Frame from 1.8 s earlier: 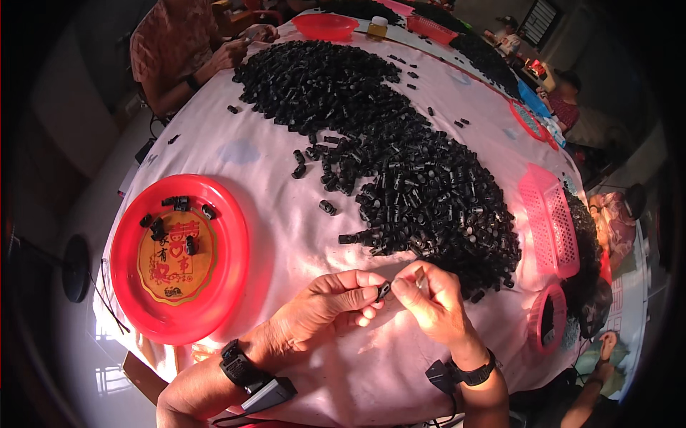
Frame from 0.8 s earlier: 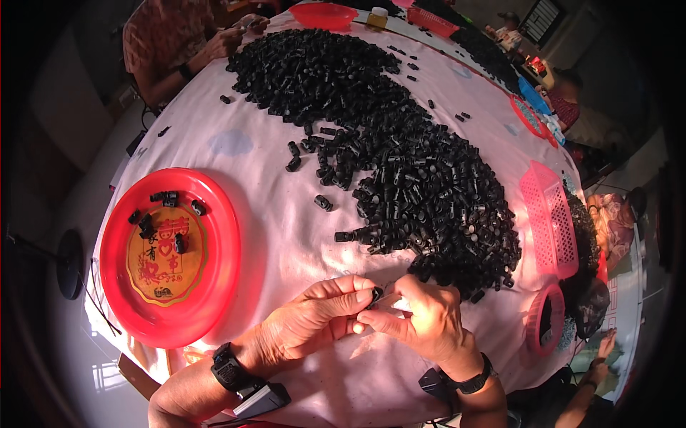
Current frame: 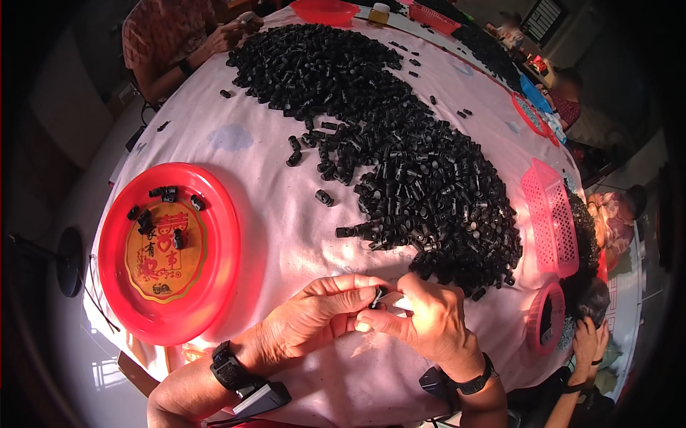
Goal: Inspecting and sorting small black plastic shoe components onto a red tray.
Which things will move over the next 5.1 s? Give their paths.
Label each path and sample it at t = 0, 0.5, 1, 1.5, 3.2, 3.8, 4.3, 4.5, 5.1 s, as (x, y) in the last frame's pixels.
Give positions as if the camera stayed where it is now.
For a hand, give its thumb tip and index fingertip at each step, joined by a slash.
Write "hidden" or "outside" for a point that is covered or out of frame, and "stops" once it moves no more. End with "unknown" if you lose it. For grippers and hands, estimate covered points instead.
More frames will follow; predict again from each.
small white-handled trimming blade: (399, 303) (399, 302) (400, 301) (399, 301) (398, 299) (397, 302) (416, 306) (409, 310) (401, 302)
right hand: (364, 318)/(400, 299) (364, 316)/(401, 300) (363, 317)/(403, 300) (362, 318)/(403, 300) (363, 313)/(402, 300) (366, 314)/(395, 300) (383, 307)/(394, 288) (378, 309)/(391, 296) (362, 318)/(398, 298)

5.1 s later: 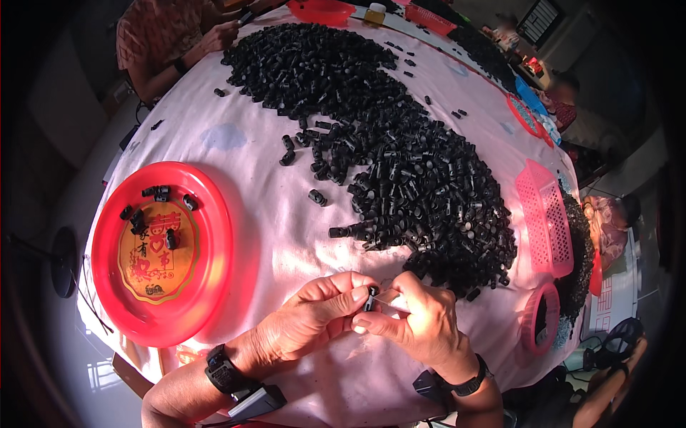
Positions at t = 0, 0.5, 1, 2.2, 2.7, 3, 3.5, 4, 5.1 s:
right hand: (356, 319)/(392, 299) (358, 317)/(394, 302) (356, 316)/(396, 304) (353, 321)/(396, 305) (356, 320)/(395, 308) (377, 306)/(380, 281) (379, 308)/(387, 293) (356, 321)/(394, 300) (357, 318)/(397, 306)

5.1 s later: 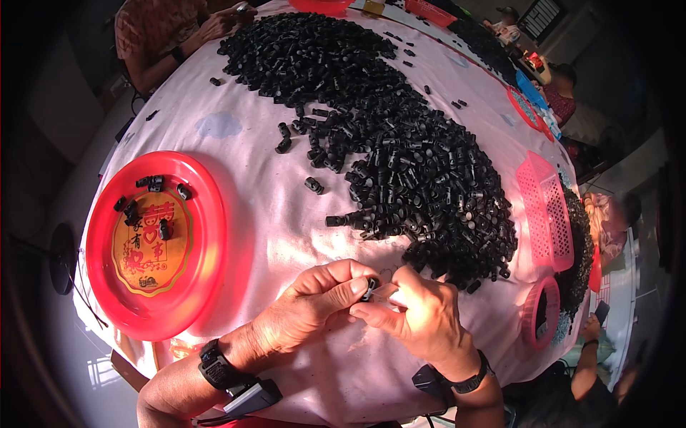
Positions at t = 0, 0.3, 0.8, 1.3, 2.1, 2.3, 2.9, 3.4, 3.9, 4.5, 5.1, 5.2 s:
small black plastic shoe component: (369, 289) (366, 286) (371, 306) (371, 305) (373, 295) (372, 293) (371, 289) (201, 225) (144, 179) stops
small black plastic shoe component: hidden hidden hidden hidden hidden hidden hidden (408, 255) (393, 252) (364, 288) (366, 295) (365, 295)
small white-handled trimming blade: (391, 296) (388, 299) (419, 290) (421, 294) (396, 300) (395, 298) (393, 296) (430, 247) (420, 263) (405, 300) stops
left hand: (363, 278)/(379, 284) (360, 276)/(377, 281) (369, 288)/(382, 300) (367, 293)/(386, 300) (366, 283)/(388, 288) (365, 282)/(384, 285) (364, 281)/(380, 283) (177, 230)/(205, 209) (229, 247)/(254, 237) (357, 279)/(373, 278) (351, 284)/(373, 278) (352, 285)/(372, 280)
right hand: (354, 310)/(395, 297) (355, 309)/(390, 300) (380, 298)/(376, 281) (378, 299)/(388, 289) (354, 318)/(400, 301) (356, 314)/(399, 300) (353, 312)/(397, 300) (413, 247)/(426, 229) (396, 264)/(403, 247) (368, 307)/(368, 271) (363, 311)/(367, 267) (363, 312)/(367, 269)

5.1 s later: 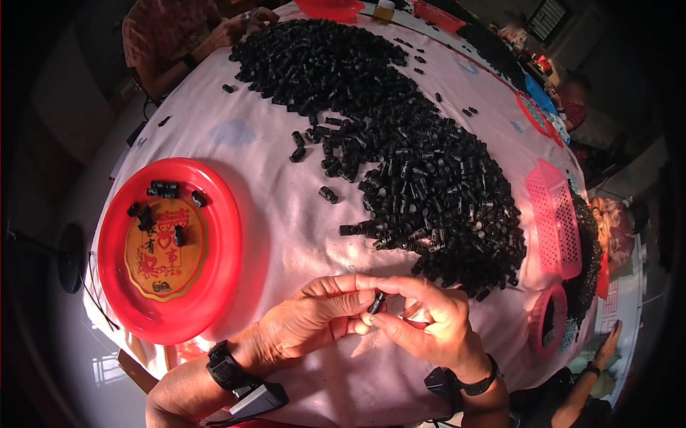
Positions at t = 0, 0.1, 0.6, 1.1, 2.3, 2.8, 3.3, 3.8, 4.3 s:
small white-handled trimming blade: (416, 312) (415, 313) (414, 316) (415, 314) (399, 305) (400, 306) (400, 305) (400, 303) (415, 310)
right hand: (374, 318)/(379, 277) (374, 320)/(379, 278) (378, 320)/(379, 281) (375, 314)/(390, 287) (362, 320)/(403, 302) (364, 318)/(401, 307) (364, 319)/(402, 305) (363, 317)/(401, 305) (385, 312)/(390, 286)

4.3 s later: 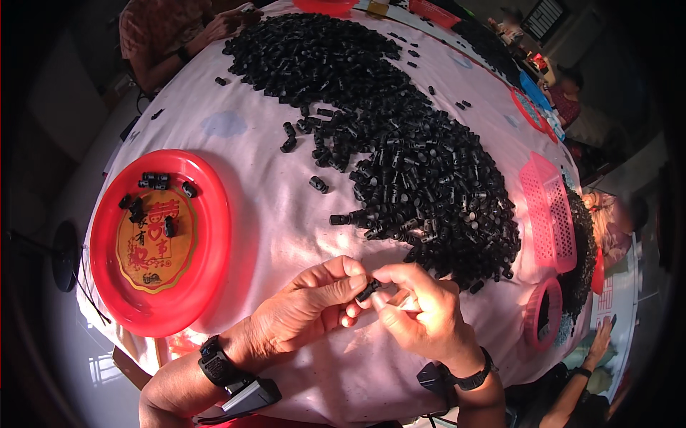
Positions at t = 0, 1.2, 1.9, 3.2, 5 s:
small white-handled trimming blade: (406, 300) (395, 295) (390, 293) (388, 294) (412, 300)
left hand: (355, 275)/(368, 275) (360, 281)/(383, 280) (359, 281)/(380, 282) (359, 282)/(374, 280) (358, 284)/(379, 283)
right hand: (376, 303)/(380, 275) (353, 315)/(395, 295) (355, 310)/(396, 297) (353, 312)/(394, 297) (369, 305)/(396, 296)

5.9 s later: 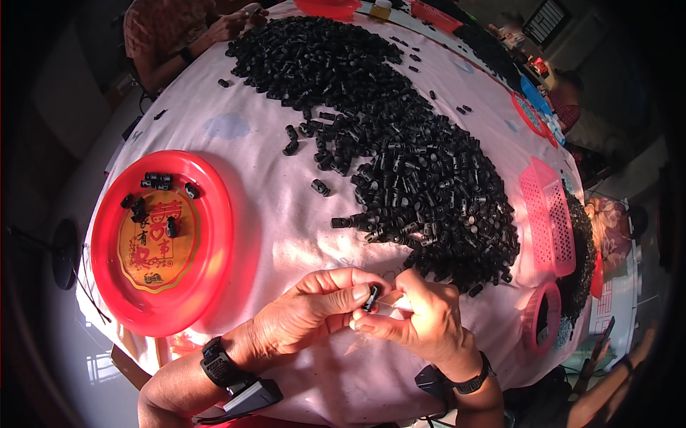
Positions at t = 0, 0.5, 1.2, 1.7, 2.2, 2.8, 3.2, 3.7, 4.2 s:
small black plastic shoe component: (372, 297) (371, 293) (373, 305) (346, 278) (130, 224) stops
small white-handled trimming blade: (398, 302) (391, 300) (424, 297) (460, 244) (414, 256) (412, 297) (411, 292) (406, 294) (420, 311)
left hand: (360, 287)/(385, 285) (364, 286)/(385, 286) (368, 293)/(386, 295) (324, 263)/(345, 264) (142, 226)/(196, 217) (363, 274)/(378, 287) (360, 281)/(378, 271) stops
right hand: (356, 321)/(399, 300) (355, 313)/(394, 301) (384, 296)/(387, 290) (440, 241)/(446, 237) (406, 262)/(413, 242) (376, 301)/(376, 279) (380, 297)/(379, 273) (376, 303)/(378, 281) (375, 311)/(381, 292)

